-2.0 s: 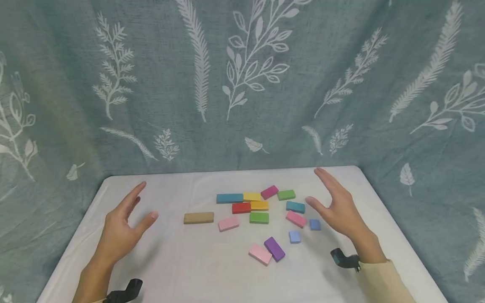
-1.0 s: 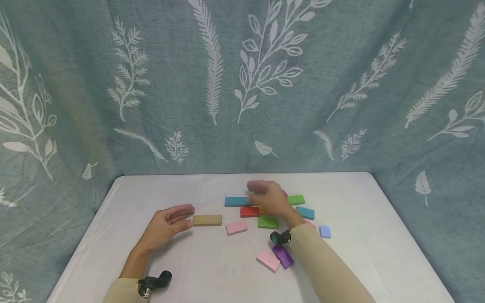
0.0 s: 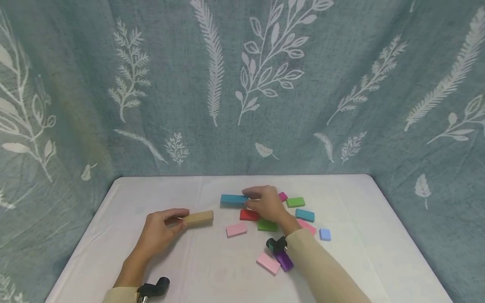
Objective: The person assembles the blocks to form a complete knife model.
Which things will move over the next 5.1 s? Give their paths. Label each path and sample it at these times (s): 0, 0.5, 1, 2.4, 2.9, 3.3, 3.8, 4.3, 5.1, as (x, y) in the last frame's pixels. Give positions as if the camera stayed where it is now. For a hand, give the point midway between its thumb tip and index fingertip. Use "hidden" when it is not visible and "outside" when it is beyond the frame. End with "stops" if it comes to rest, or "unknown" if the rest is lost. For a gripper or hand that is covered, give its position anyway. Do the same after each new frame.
long tan wooden block: (198, 219) (190, 221) (206, 224) (210, 221) stops
long blue block: (234, 199) (224, 214) (237, 235) (239, 220) stops
red block: (249, 215) (249, 215) (249, 215) (249, 215) (249, 215) (249, 215) (273, 236) (279, 232) (267, 222)
light pink block: (236, 230) (236, 230) (239, 247) stops
left hand: (180, 217) (174, 219) (188, 221) (193, 218) stops
right hand: (234, 197) (225, 209) (237, 229) (238, 216) (238, 216) (250, 216) (266, 227) (274, 226) (262, 218)

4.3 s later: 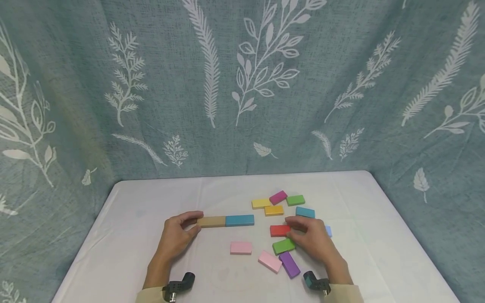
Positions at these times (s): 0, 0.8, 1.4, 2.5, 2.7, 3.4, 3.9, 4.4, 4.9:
red block: (280, 231) (268, 221) (264, 219) stops
short teal block: (305, 212) (305, 212) (305, 212) (305, 212) (305, 212) (305, 212) (305, 212) (305, 213) (291, 209)
right hand: (275, 225) (263, 217) (259, 215) (258, 216) (258, 216) (277, 206) (301, 206) (300, 209) (287, 206)

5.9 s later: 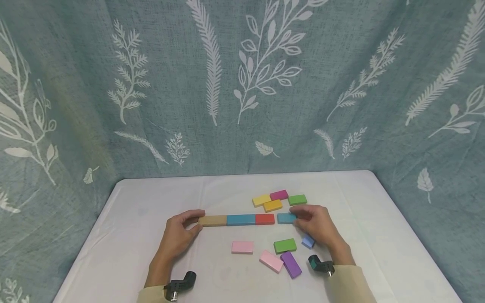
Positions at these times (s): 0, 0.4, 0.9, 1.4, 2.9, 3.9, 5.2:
right hand: (281, 215) (279, 214) (277, 214) (283, 213) (303, 212) (294, 212) (296, 213)

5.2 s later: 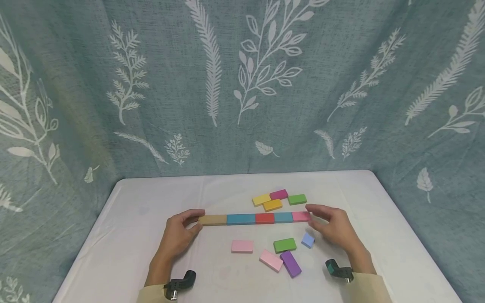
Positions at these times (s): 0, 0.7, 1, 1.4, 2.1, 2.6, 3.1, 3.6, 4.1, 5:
green block: (285, 245) (285, 245) (285, 245) (277, 237) (268, 235) (267, 231) stops
right hand: (296, 213) (279, 239) (278, 241) (271, 234) (263, 231) (258, 230) (257, 227) (257, 227) (253, 234) (237, 243)

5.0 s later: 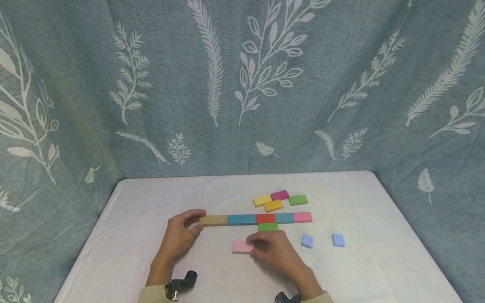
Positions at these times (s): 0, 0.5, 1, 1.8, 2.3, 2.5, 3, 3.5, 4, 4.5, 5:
light pink block: (243, 247) (245, 231) (248, 229) stops
purple block: (291, 266) (291, 266) (291, 266) (291, 266) (291, 266) (291, 266) (293, 264) (295, 261) (287, 247) (256, 240) (251, 244)
right hand: (238, 243) (239, 230) (241, 226) (241, 227) (269, 240) (281, 248) (281, 262) (286, 260) (281, 244) (250, 236) (242, 242)

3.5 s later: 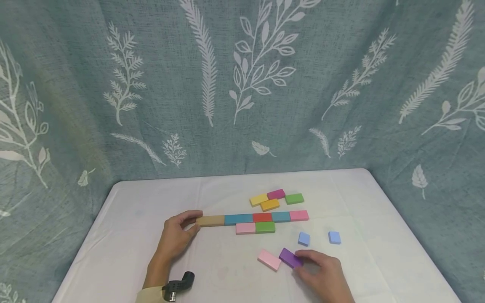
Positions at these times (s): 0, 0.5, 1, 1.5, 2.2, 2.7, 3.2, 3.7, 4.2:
purple block: (291, 259) (283, 245) (252, 239) (247, 243) (244, 239) stops
right hand: (282, 258) (277, 243) (246, 236) (238, 241) (235, 238) (234, 237) (237, 236) (277, 248) (267, 258)

